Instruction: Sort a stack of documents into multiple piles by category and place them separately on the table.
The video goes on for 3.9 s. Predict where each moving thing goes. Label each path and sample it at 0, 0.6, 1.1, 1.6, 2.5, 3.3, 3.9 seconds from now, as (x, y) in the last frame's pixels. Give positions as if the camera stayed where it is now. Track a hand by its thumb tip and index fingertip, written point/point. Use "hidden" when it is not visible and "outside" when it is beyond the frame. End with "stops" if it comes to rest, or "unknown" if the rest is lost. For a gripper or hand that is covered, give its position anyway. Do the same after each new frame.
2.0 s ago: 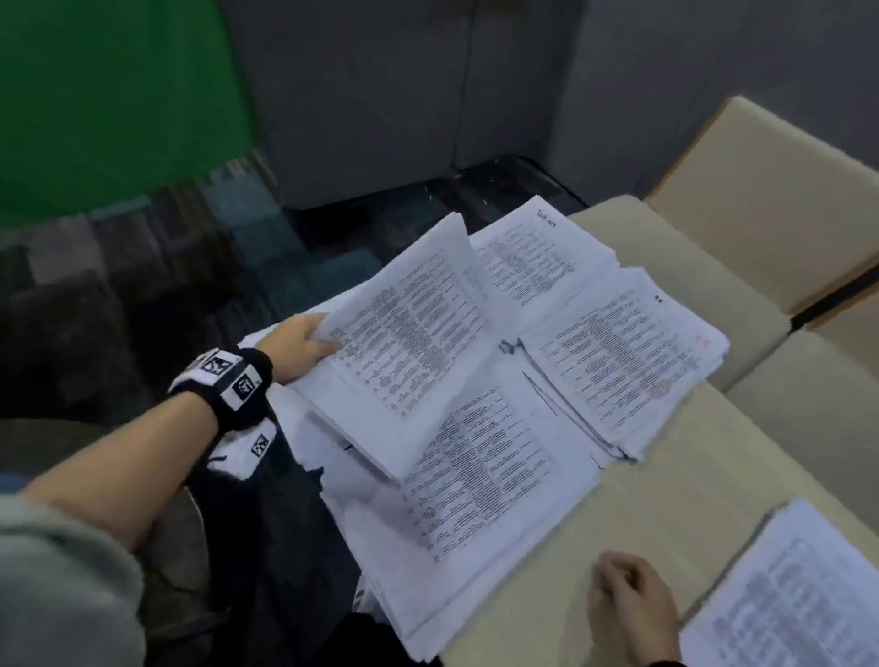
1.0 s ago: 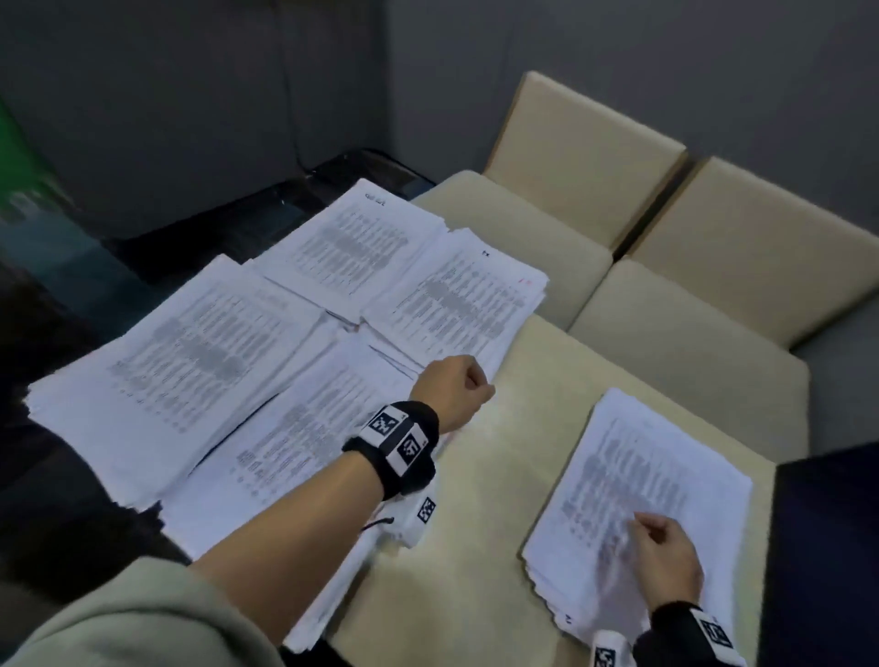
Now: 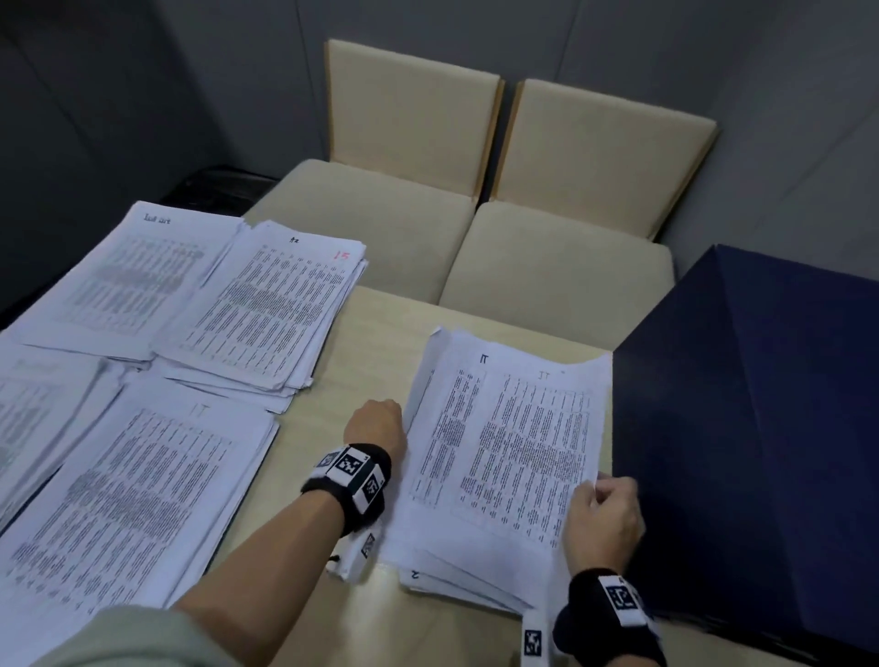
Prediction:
printed sheets marked IT: (522, 468) (516, 486) (507, 459) (497, 490) (517, 345) (332, 306) (143, 517)
left hand: (393, 431)/(388, 431) (419, 455)/(397, 434) (434, 455)/(406, 452) (373, 424)/(385, 429) (453, 362)/(452, 346) (270, 339)/(274, 345) (62, 531)/(21, 521)
right hand: (591, 488)/(595, 491) (572, 507)/(577, 503) (563, 482)/(569, 474) (566, 500)/(571, 493) (558, 402)/(563, 371) (467, 423)/(473, 418) (464, 460)/(501, 467)

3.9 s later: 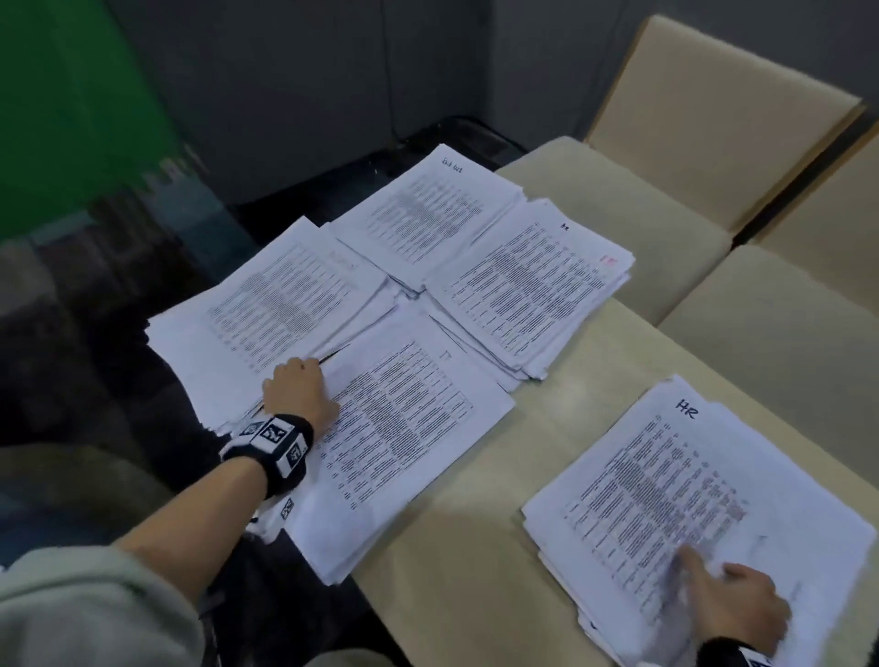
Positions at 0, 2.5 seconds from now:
printed sheets marked IT: (391, 426) (414, 433)
printed sheets marked HR: (652, 512) (687, 609)
left hand: (333, 402)/(312, 380) (629, 532)/(655, 541)
right hand: (680, 539)/(717, 571) (797, 653)/(803, 651)

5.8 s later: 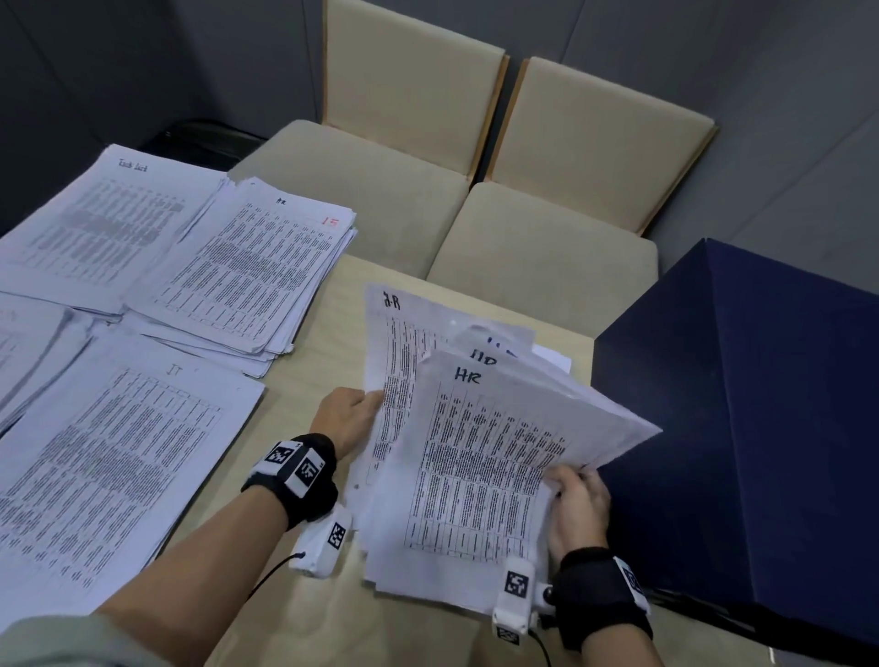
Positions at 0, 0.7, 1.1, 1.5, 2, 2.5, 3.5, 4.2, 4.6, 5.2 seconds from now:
printed sheets marked HR: (483, 468) (477, 470) (541, 337) (550, 362) (272, 270) (267, 267) (250, 281) stops
printed sheets marked ADMIN: hidden (473, 463) (473, 463) (473, 463) (473, 463) (473, 463) (466, 497) (490, 475) (479, 473) (486, 481)
left hand: (383, 388)/(360, 413) (386, 450)/(417, 428) (478, 340)/(477, 319) (433, 369)/(446, 378) (205, 261)/(208, 268) (232, 261)/(202, 250) (395, 401)/(389, 421) (390, 411)/(380, 425) (398, 425)/(421, 427) (395, 403)/(374, 423)
right hand: (549, 474)/(559, 458) (542, 454)/(545, 450) (627, 356)/(625, 339) (532, 413)/(557, 402) (507, 457)/(540, 459) (517, 456)/(547, 483) (530, 476)/(525, 471) (550, 483)/(565, 462) (527, 469)/(530, 461) (541, 480)/(544, 458)

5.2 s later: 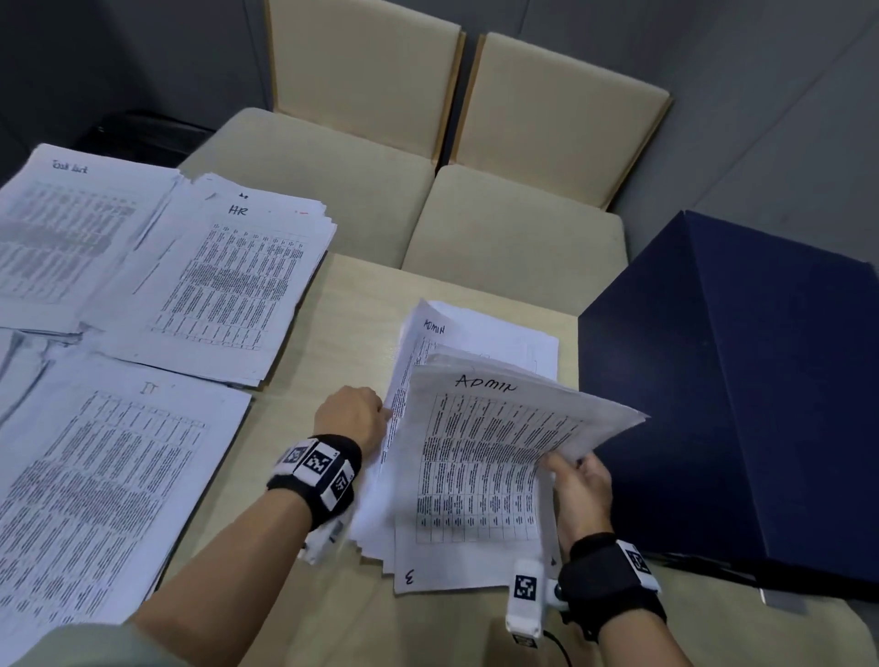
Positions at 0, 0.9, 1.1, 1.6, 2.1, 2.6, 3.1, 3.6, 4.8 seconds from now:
printed sheets marked ADMIN: (488, 468) (495, 448) (491, 464) (486, 472) (482, 479) (484, 459) (476, 473) (515, 322) (47, 363)
left hand: (390, 400)/(371, 423) (404, 398)/(380, 421) (403, 422)/(381, 427) (395, 437)/(397, 426) (399, 414)/(386, 421) (394, 403)/(405, 407) (392, 406)/(377, 417) (431, 320)/(434, 300) outside
right hand: (544, 461)/(545, 440) (552, 448)/(565, 430) (554, 454)/(563, 449) (544, 462)/(545, 451) (547, 465)/(562, 448) (534, 456)/(536, 442) (547, 455)/(559, 448) (579, 356)/(577, 344) (300, 510)/(303, 520)

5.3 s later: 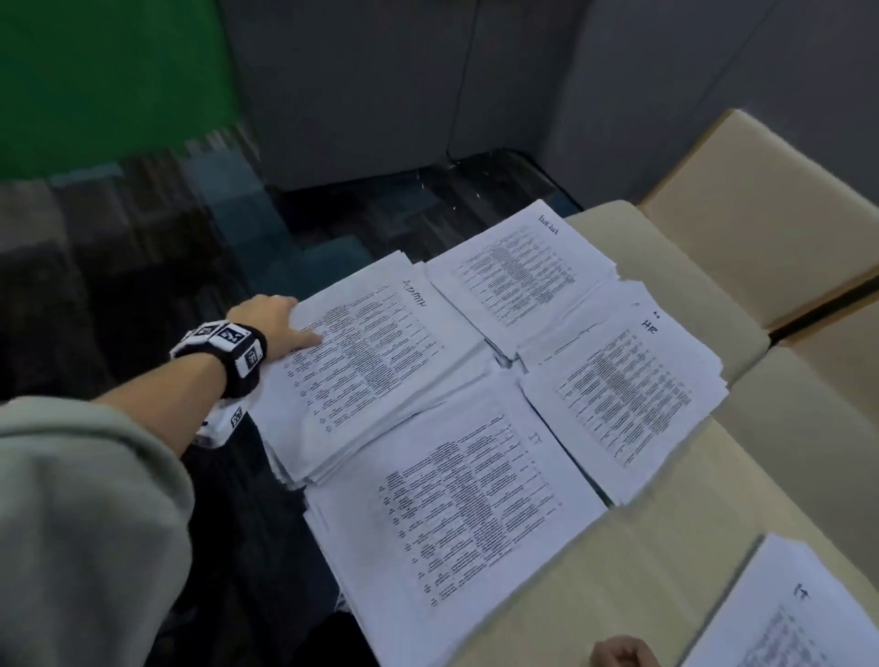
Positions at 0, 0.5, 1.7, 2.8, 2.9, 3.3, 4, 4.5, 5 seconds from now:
printed sheets marked ADMIN: (364, 355) (402, 330) stops
printed sheets marked IT: (783, 626) (783, 626) (783, 626) outside outside outside outside outside outside
left hand: (325, 339)/(297, 324) (417, 326)/(398, 311) (726, 629)/(709, 618) outside (716, 617)/(727, 613) (719, 658)/(741, 653) (728, 613)/(748, 612) (725, 619)/(741, 623) (729, 615)/(715, 583)

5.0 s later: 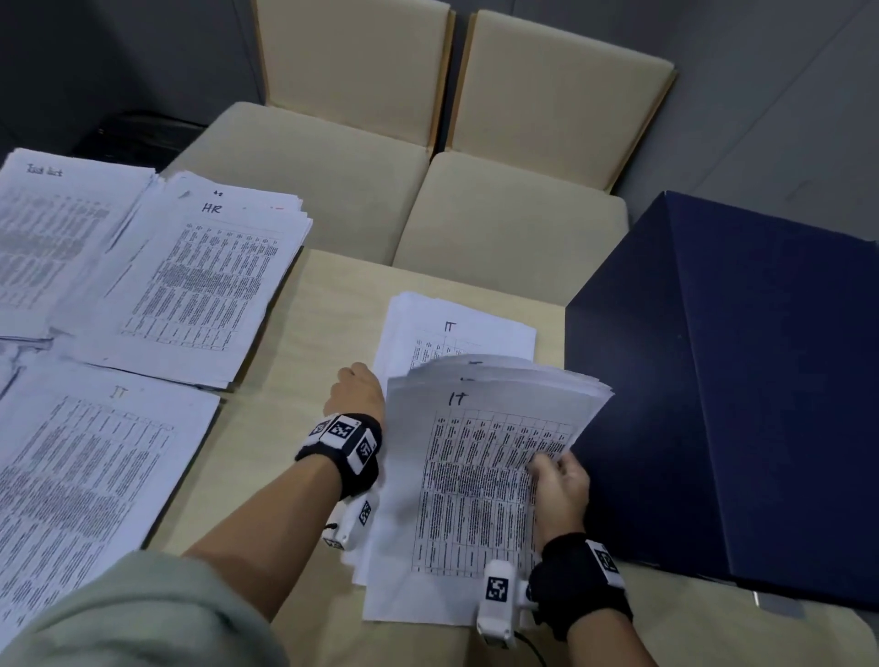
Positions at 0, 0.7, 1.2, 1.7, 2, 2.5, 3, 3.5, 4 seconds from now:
printed sheets marked IT: (478, 488) (452, 472) (454, 483) (455, 477) (459, 474) (455, 471) (486, 323) (411, 335) outside
left hand: (371, 392)/(358, 377) (359, 387)/(344, 402) (344, 403)/(331, 397) (361, 397)/(333, 381) (359, 400)/(363, 399) (337, 403)/(349, 382) (392, 312)/(383, 280) (319, 385)/(322, 364) outside
right hand: (536, 463)/(544, 467) (510, 438)/(511, 430) (510, 440)/(518, 425) (514, 448)/(515, 441) (521, 449)/(523, 442) (515, 438)/(525, 419) (538, 342)/(544, 315) (454, 382)/(455, 368) (241, 476)/(246, 472)

